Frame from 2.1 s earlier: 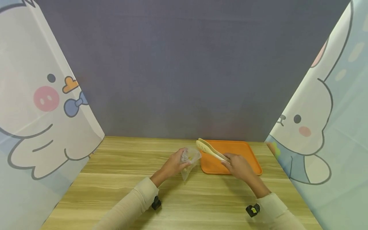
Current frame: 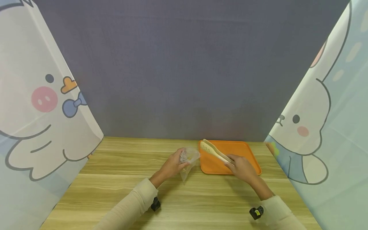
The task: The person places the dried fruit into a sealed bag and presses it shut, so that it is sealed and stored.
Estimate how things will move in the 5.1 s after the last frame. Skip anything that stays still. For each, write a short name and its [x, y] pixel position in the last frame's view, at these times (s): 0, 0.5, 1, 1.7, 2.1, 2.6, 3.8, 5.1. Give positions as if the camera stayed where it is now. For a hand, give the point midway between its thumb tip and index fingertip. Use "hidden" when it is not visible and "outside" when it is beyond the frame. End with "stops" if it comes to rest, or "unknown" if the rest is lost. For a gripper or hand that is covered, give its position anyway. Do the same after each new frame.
cream tongs: [219, 154] [227, 157] [235, 160] [242, 164] [244, 165] [245, 166] [242, 164] [222, 156]
yellow dried fruit piece: hidden hidden hidden [235, 164] [235, 164] [235, 163] [230, 159] hidden
right hand: [226, 163] [235, 167] [243, 169] [251, 174] [254, 177] [255, 177] [251, 173] [232, 165]

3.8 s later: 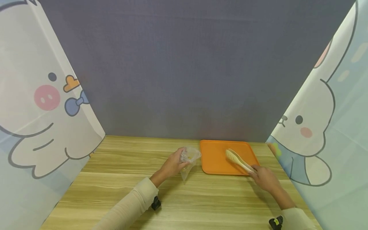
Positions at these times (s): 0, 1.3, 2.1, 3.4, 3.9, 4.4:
cream tongs: [243, 164] [224, 156] [215, 154] [210, 153] [222, 152] [236, 153]
right hand: [252, 174] [233, 166] [224, 163] [218, 162] [230, 162] [245, 163]

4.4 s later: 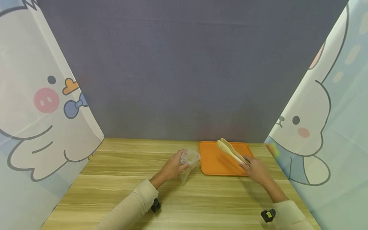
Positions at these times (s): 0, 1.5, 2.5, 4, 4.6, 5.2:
cream tongs: [235, 154] [268, 170] [278, 180] [277, 181] [280, 185] [284, 190]
right hand: [244, 163] [278, 180] [288, 194] [287, 185] [259, 169] [228, 164]

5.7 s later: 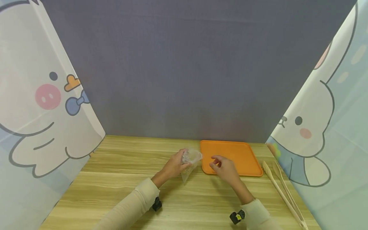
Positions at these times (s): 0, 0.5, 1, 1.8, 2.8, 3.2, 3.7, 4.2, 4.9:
clear zip bag: [191, 163] [191, 164] [191, 165] [195, 167] [197, 162] [198, 161] [200, 162] [201, 163] [208, 158]
left hand: [189, 159] [190, 160] [190, 160] [191, 162] [188, 169] [185, 172] [183, 176] [183, 178] [185, 172]
right hand: [211, 164] [196, 165] [194, 166] [199, 157] [202, 151] [208, 151] [215, 150] [219, 149] [215, 146]

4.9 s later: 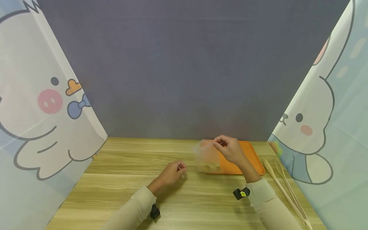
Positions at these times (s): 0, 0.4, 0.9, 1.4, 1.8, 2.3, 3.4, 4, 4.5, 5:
clear zip bag: [208, 157] [203, 159] [203, 158] [201, 159] [197, 158] [197, 157] [196, 157] [197, 158] [193, 158] [193, 160]
left hand: [185, 172] [187, 157] [192, 155] [192, 156] [191, 152] [192, 149] [182, 147] [185, 148] stops
right hand: [214, 145] [212, 147] [210, 147] [212, 149] [211, 149] [209, 166] [211, 176] [209, 178] [208, 170] [209, 154]

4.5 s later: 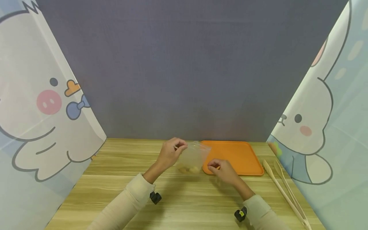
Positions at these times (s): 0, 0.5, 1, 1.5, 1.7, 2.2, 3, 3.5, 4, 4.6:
clear zip bag: [193, 158] [193, 161] [195, 161] [198, 162] [199, 162] [196, 162] [196, 163] [199, 165] [196, 163] [200, 165]
left hand: [187, 148] [187, 151] [186, 150] [185, 150] [185, 152] [185, 153] [187, 155] [189, 156] [189, 154] [193, 156]
right hand: [208, 170] [209, 154] [210, 153] [212, 151] [212, 152] [210, 154] [208, 154] stops

